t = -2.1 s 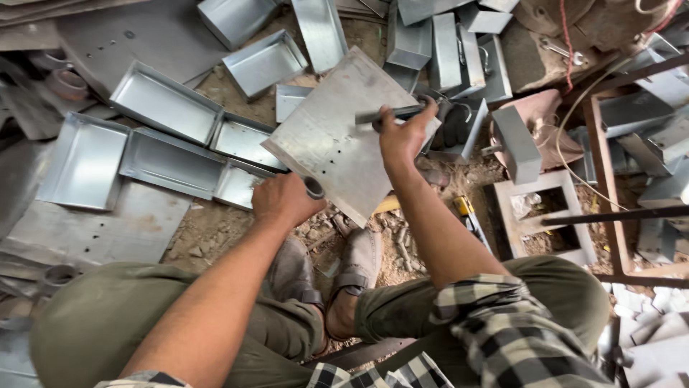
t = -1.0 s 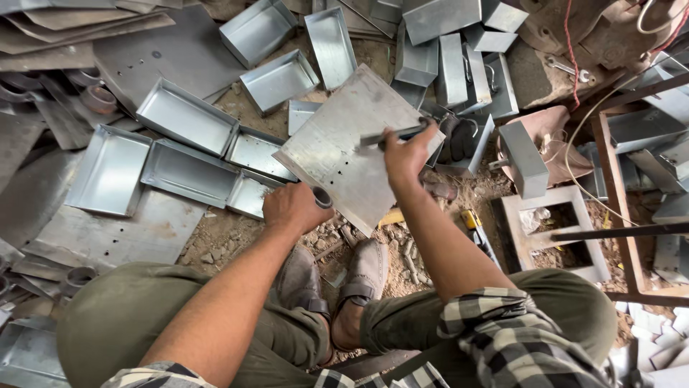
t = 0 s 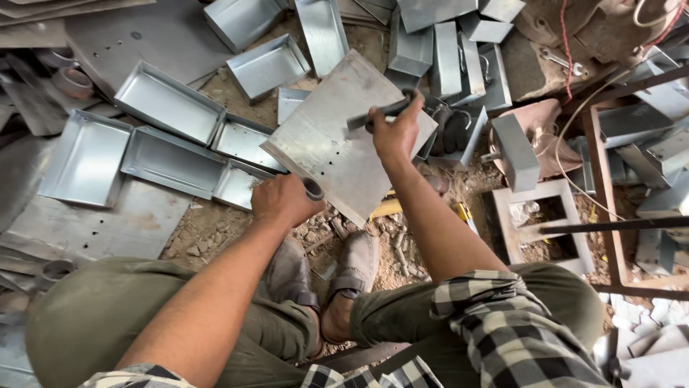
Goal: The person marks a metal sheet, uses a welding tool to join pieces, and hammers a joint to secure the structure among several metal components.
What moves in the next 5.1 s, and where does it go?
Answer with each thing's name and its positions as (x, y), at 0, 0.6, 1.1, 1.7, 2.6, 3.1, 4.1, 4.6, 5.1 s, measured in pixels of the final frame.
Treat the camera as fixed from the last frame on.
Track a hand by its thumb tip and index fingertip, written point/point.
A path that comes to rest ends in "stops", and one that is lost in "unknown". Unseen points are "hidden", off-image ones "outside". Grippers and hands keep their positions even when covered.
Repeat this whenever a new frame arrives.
dark blue-gray metal chisel: (381, 112) (357, 139) (356, 138) (370, 121) (346, 140) (344, 136) (344, 143) (347, 136) (360, 126)
right hand: (373, 109)/(406, 91) (348, 143)/(359, 108) (348, 143)/(365, 111) (362, 120)/(389, 96) (338, 147)/(351, 110) (338, 143)/(350, 105) (337, 147)/(346, 112) (339, 137)/(357, 105) (353, 125)/(379, 99)

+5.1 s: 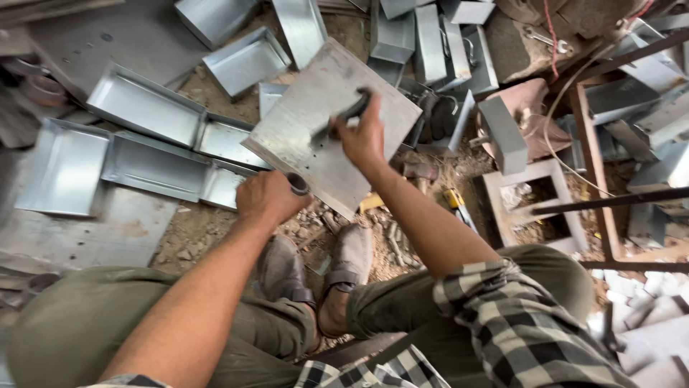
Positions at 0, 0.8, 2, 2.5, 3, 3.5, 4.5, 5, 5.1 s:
dark blue-gray metal chisel: (341, 117) (328, 137) (354, 117) (345, 125) (354, 114) (344, 112) (349, 108) (352, 120) (348, 123)
right hand: (334, 117)/(359, 89) (319, 146)/(323, 107) (348, 115)/(376, 91) (339, 120)/(372, 98) (348, 113)/(370, 88) (338, 114)/(360, 86) (343, 112)/(359, 76) (345, 123)/(367, 92) (339, 127)/(358, 95)

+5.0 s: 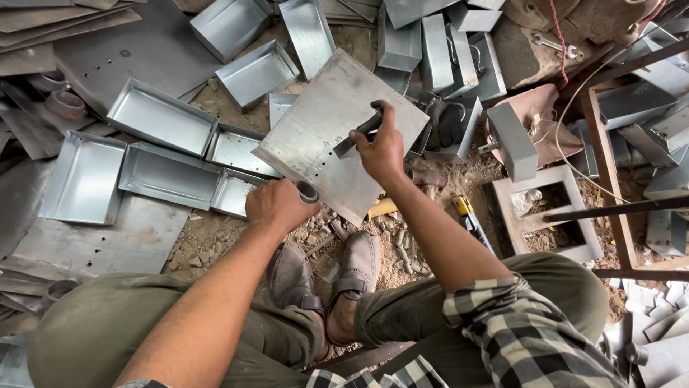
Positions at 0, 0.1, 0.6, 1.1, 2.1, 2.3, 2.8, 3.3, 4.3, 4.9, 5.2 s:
dark blue-gray metal chisel: (361, 131) (356, 134) (342, 137) (344, 136) (339, 138) (350, 129) (337, 138) (335, 134) (343, 131) (334, 154) (327, 158)
right hand: (353, 135)/(375, 104) (348, 138)/(366, 107) (333, 149)/(341, 111) (334, 149)/(345, 109) (331, 145)/(348, 109) (342, 134)/(363, 100) (332, 147)/(343, 109) (332, 144)/(335, 105) (336, 134)/(354, 99) (330, 163)/(336, 122) (321, 167)/(329, 129)

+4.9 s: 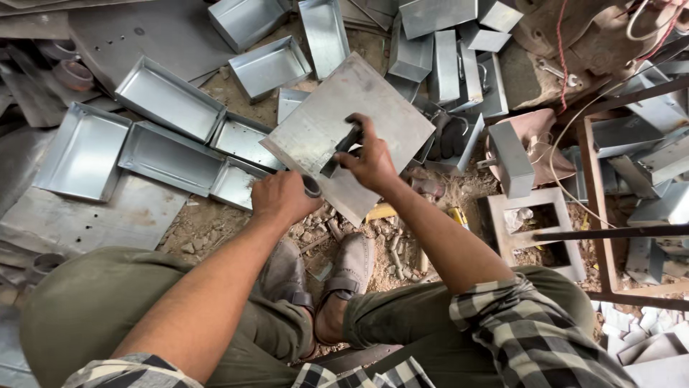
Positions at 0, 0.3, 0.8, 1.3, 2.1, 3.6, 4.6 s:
dark blue-gray metal chisel: (342, 149) (336, 152) (374, 124) (350, 148) (405, 264) (460, 265) (460, 265)
left hand: (319, 204)/(300, 189) (317, 202)/(298, 193) (320, 205)/(297, 189) (319, 200)/(299, 183) (303, 197)/(283, 178) (275, 218)/(264, 189) outside
right hand: (337, 157)/(349, 117) (329, 160)/(340, 123) (360, 126)/(383, 97) (331, 153)/(351, 117) (406, 269)/(380, 244) (449, 203)/(450, 184) (410, 236)/(404, 199)

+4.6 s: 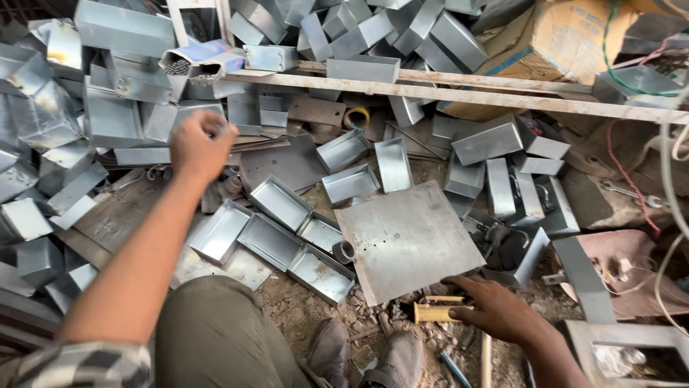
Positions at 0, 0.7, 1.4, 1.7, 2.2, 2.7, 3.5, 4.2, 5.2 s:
yellow and black electrode holder: (523, 334) (523, 334) (523, 334) (523, 334) (534, 345) (540, 351) (474, 279) (461, 290) (457, 289)
thin welding rod: hidden hidden (211, 67) (255, 122) (308, 189) (345, 236) (341, 234) (343, 239) (337, 245)
left hand: (235, 127)/(222, 122) (207, 91)/(202, 85) (244, 119)/(231, 106) (378, 199)/(378, 183) (368, 244)/(361, 239) (382, 249)/(381, 248) (394, 237)/(385, 237) (398, 244)/(388, 245) (399, 254)/(391, 252)
right hand: (451, 313)/(449, 279) (455, 315)/(457, 284) (468, 285)/(464, 255) (486, 265)/(495, 248) (519, 363)/(547, 352) (527, 360)/(541, 369) (478, 283)/(463, 286) (465, 297)/(448, 296) (450, 300)/(449, 300)

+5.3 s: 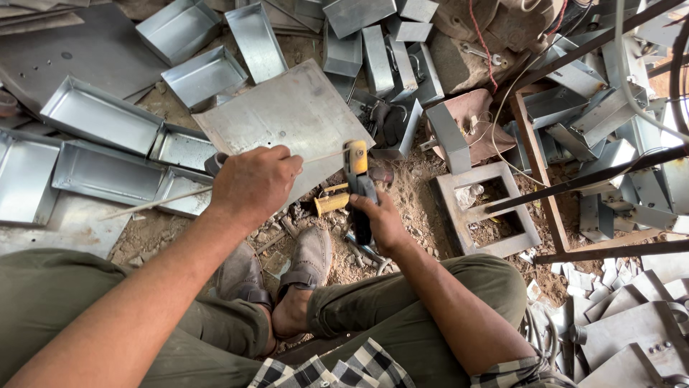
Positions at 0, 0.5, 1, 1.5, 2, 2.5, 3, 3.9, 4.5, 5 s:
yellow and black electrode holder: (361, 188) (443, 169) (489, 204) (415, 224) (384, 230) (375, 233) (374, 233) (478, 197) hidden hidden
thin welding rod: (228, 185) (308, 121) (399, 160) (366, 203) (342, 202) (335, 208) (341, 208) (418, 161) (448, 215) (437, 219)
left hand: (297, 171)/(292, 172) (245, 137)/(238, 137) (192, 125)/(169, 118) (163, 110)/(144, 105) (164, 111)/(147, 104) (163, 110)/(143, 106) (162, 114)/(145, 103) (152, 112)/(134, 106) (157, 111)/(145, 120) (164, 120)/(149, 118)
right hand: (352, 200)/(352, 196) (451, 167)/(449, 151) (487, 221)/(486, 187) (425, 238)/(430, 210) (405, 238)/(407, 209) (401, 244)/(403, 218) (401, 243)/(401, 205) (475, 214)/(489, 193) (480, 268)/(488, 262) (463, 272)/(469, 267)

